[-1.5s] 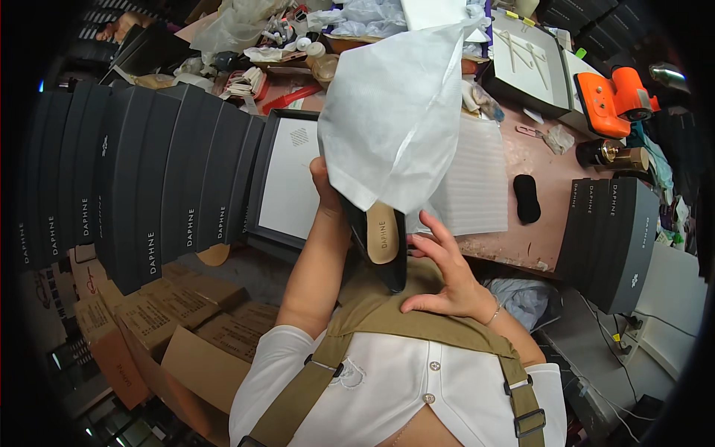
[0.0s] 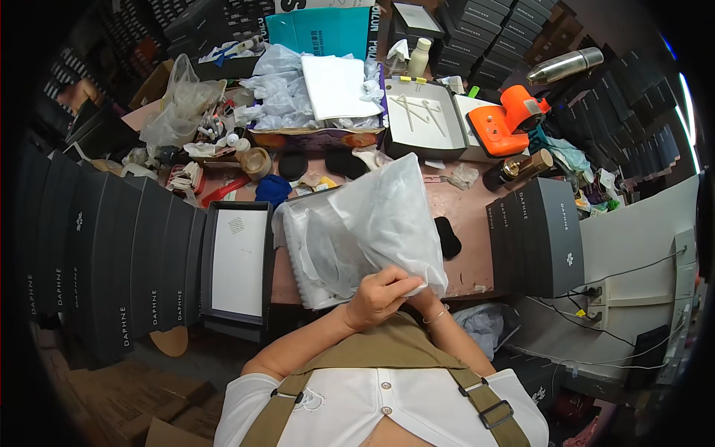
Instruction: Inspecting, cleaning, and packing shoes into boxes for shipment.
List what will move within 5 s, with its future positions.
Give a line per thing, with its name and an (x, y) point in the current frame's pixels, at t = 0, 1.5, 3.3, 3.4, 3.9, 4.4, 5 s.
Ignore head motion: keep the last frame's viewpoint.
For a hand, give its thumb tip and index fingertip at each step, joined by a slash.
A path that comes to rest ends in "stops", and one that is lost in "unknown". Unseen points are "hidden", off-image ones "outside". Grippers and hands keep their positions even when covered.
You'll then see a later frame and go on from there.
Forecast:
white shoe dust bag: (393, 223) (415, 234) (331, 233) (331, 234) (330, 235) (326, 235) hidden
dark grey DAPHNE shoebox lid: (238, 263) (238, 263) (238, 263) (238, 263) (238, 263) (239, 255) (339, 248)
white ribbed foam sheet: (307, 251) (332, 238) (361, 240) (363, 241) (351, 247) (326, 250) (292, 234)
left hand: (403, 295)/(421, 283) (329, 300)/(327, 291) (349, 239)/(321, 228) (351, 241)/(320, 230) (349, 237)/(323, 226) (254, 277)/(248, 279) (302, 271)/(293, 265)
right hand: (427, 255)/(409, 243) (334, 272)/(331, 260) (358, 284)/(365, 262) (368, 290)/(375, 270) (381, 292)/(373, 283) (325, 283)/(321, 255) (367, 266)/(368, 256)

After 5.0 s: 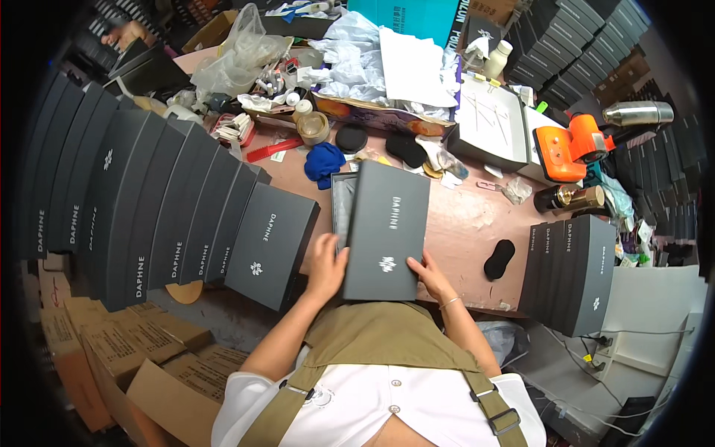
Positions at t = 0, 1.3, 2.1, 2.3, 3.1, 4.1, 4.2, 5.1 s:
dark grey shoebox base: (346, 223) (589, 298) (598, 282) stops
dark grey DAPHNE shoebox lid: (387, 231) (618, 279) (624, 287) stops
dark grey shoebox base: (299, 263) (299, 263) hidden hidden (408, 293) (408, 243) stops
dark grey DAPHNE shoebox lid: (269, 246) (269, 246) (270, 247) (271, 245) (418, 233) (311, 220) stops
white ribbed foam sheet: hidden hidden hidden hidden hidden (409, 240) (406, 247) (433, 255)
left hand: (344, 247)/(336, 238) (473, 333)/(479, 308) (254, 275)/(238, 260) (269, 261)/(243, 246) (374, 229)/(385, 236) (383, 308)/(385, 300) (376, 300)/(376, 293) (362, 250)/(360, 245)
right hand: (409, 256)/(410, 246) (635, 309)/(626, 303) (298, 265)/(316, 247) (290, 266)/(308, 255) (461, 246)/(448, 250) (410, 278)/(414, 268) (434, 275)/(436, 270) (489, 221)/(494, 203)

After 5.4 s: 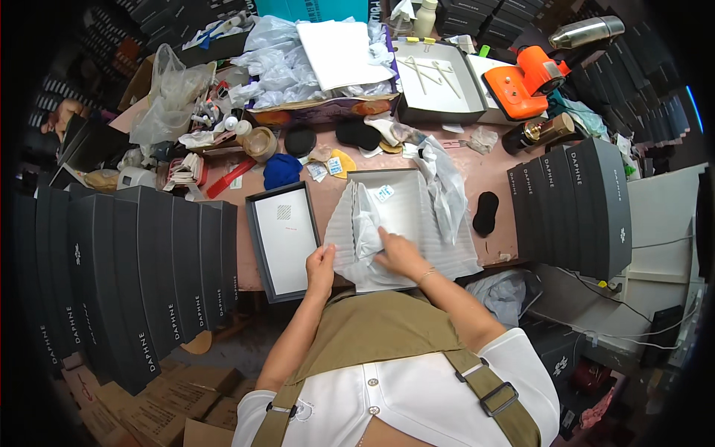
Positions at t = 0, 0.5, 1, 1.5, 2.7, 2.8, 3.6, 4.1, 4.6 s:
dark grey shoebox base: (388, 229) (388, 229) (376, 231) (364, 225) (365, 216) stops
white ribbed foam sheet: (402, 232) (378, 236) (393, 230) (383, 211) stops
white shoe dust bag: (369, 235) (356, 222) (361, 240) (361, 240) (297, 218) (290, 229) (334, 262) (242, 171) (281, 229)
glossy black pointed pump: hidden hidden hidden hidden hidden hidden hidden (382, 251) (342, 235)
white shoe support stick: hidden hidden hidden hidden hidden hidden hidden (413, 279) (379, 251)
crumpled tissue paper wad: hidden hidden hidden hidden hidden hidden hidden (377, 235) (338, 220)
white foam toe insert: hidden hidden hidden hidden hidden hidden hidden (372, 226) (338, 212)
left hand: (332, 246)/(338, 250) (290, 239)/(283, 232) (347, 234)/(334, 222) (325, 239)/(323, 216) (250, 229)/(276, 208) (243, 230)/(272, 207) (258, 239)/(266, 232) (186, 215)/(183, 206) (337, 238)/(333, 225)
right hand: (377, 254)/(384, 228) (361, 253)/(368, 227) (412, 251)/(420, 234) (415, 215)/(392, 214) (347, 250)/(336, 238) (393, 182)/(386, 163) (369, 300)/(352, 268) (400, 306)/(405, 291) (381, 259)/(377, 260)

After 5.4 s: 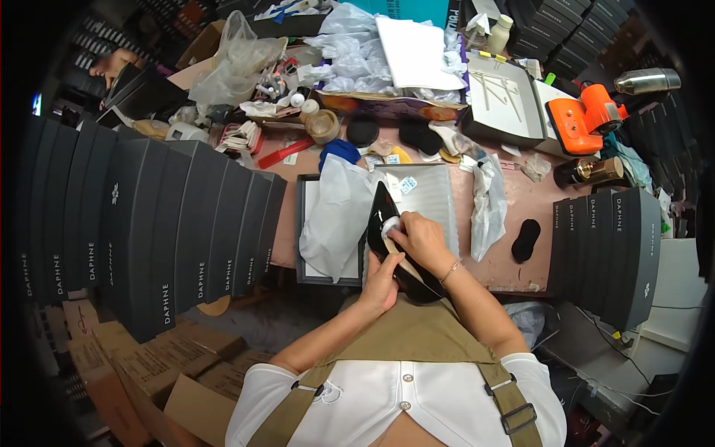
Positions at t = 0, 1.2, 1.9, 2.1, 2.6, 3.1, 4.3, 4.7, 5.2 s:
glossy black pointed pump: (393, 246) (375, 263) (380, 268) (380, 266) (369, 257) (360, 276) (381, 267) (377, 293) (375, 276)
crumpled tissue paper wad: (392, 228) (403, 188) stops
left hand: (398, 255)/(389, 237) (351, 246)/(377, 246) (356, 250)/(381, 251) (357, 248)/(381, 249) (346, 243)/(372, 241) (326, 209)/(342, 205) (337, 218)/(334, 212) (350, 233)/(356, 224) (340, 216)/(341, 213)
right hand: (392, 231)/(406, 228) (372, 248)/(371, 244) (375, 250)/(376, 247) (377, 250)/(379, 248) (387, 259)/(393, 233) (335, 255)/(345, 250) (358, 243)/(349, 212) (388, 300)/(360, 294) (347, 255)/(346, 248)

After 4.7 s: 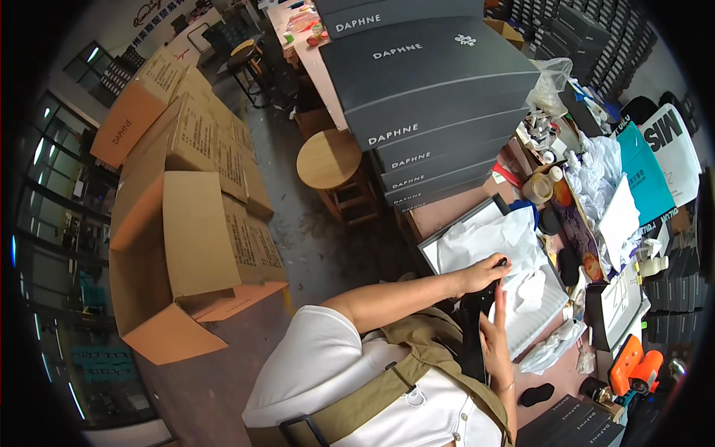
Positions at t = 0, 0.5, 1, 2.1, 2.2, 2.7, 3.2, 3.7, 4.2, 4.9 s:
glossy black pointed pump: (477, 318) (478, 307) (494, 291) (485, 292) (481, 280) (480, 291) (487, 298) (476, 287) (488, 292) (498, 306)
crumpled tissue paper wad: (542, 281) (542, 281) (542, 281) (542, 281) (542, 281) (542, 281) (542, 281) (540, 285) (514, 302) (524, 294)
white foam toe insert: (530, 293) (530, 293) (530, 293) (530, 286) (524, 285) (487, 278) (486, 275) (485, 272) (499, 275) (508, 285)
left hand: (510, 267)/(513, 266) (510, 250)/(505, 248) (503, 251)/(509, 264) (492, 260)/(498, 288) (484, 248)/(492, 276) (487, 282)/(486, 286) (494, 269)/(493, 271) (482, 272)/(477, 270) (497, 275)/(494, 263) (507, 290)/(504, 276)
right hand: (483, 331)/(475, 306) (489, 275)/(480, 269) (493, 274)/(494, 275) (530, 285)/(538, 285) (526, 290)/(528, 288) (511, 288)/(521, 293) (504, 289)/(511, 277) (526, 287)/(541, 280) (489, 311)/(509, 294) (510, 302)/(517, 303)

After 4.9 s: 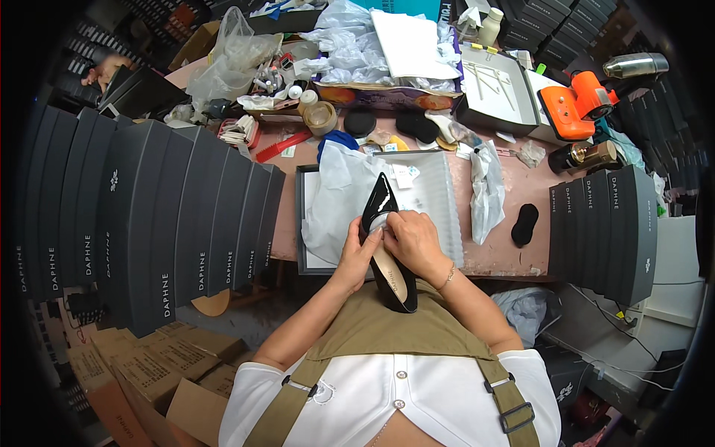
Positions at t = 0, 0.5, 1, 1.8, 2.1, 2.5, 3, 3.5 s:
glossy black pointed pump: (388, 246) (379, 238) (354, 218) (362, 241) (353, 231) (368, 232) (380, 256) (407, 279)
white foam toe insert: (377, 221) (374, 214) (351, 195) (367, 220) (356, 210) (373, 210) (388, 238) (421, 256)
left hand: (377, 229)/(369, 216) (374, 230)/(362, 206) (348, 232)/(334, 208) (350, 248)/(338, 225) (341, 240)/(329, 218) (356, 240)/(343, 217) (388, 206)/(399, 214) (418, 229)/(426, 240)
right hand: (391, 234)/(395, 228) (385, 212)/(385, 178) (396, 226)/(393, 206) (416, 195)/(425, 193) (397, 230)/(396, 204) (383, 240)/(387, 211) (461, 208)/(453, 210) (458, 137)/(455, 133)

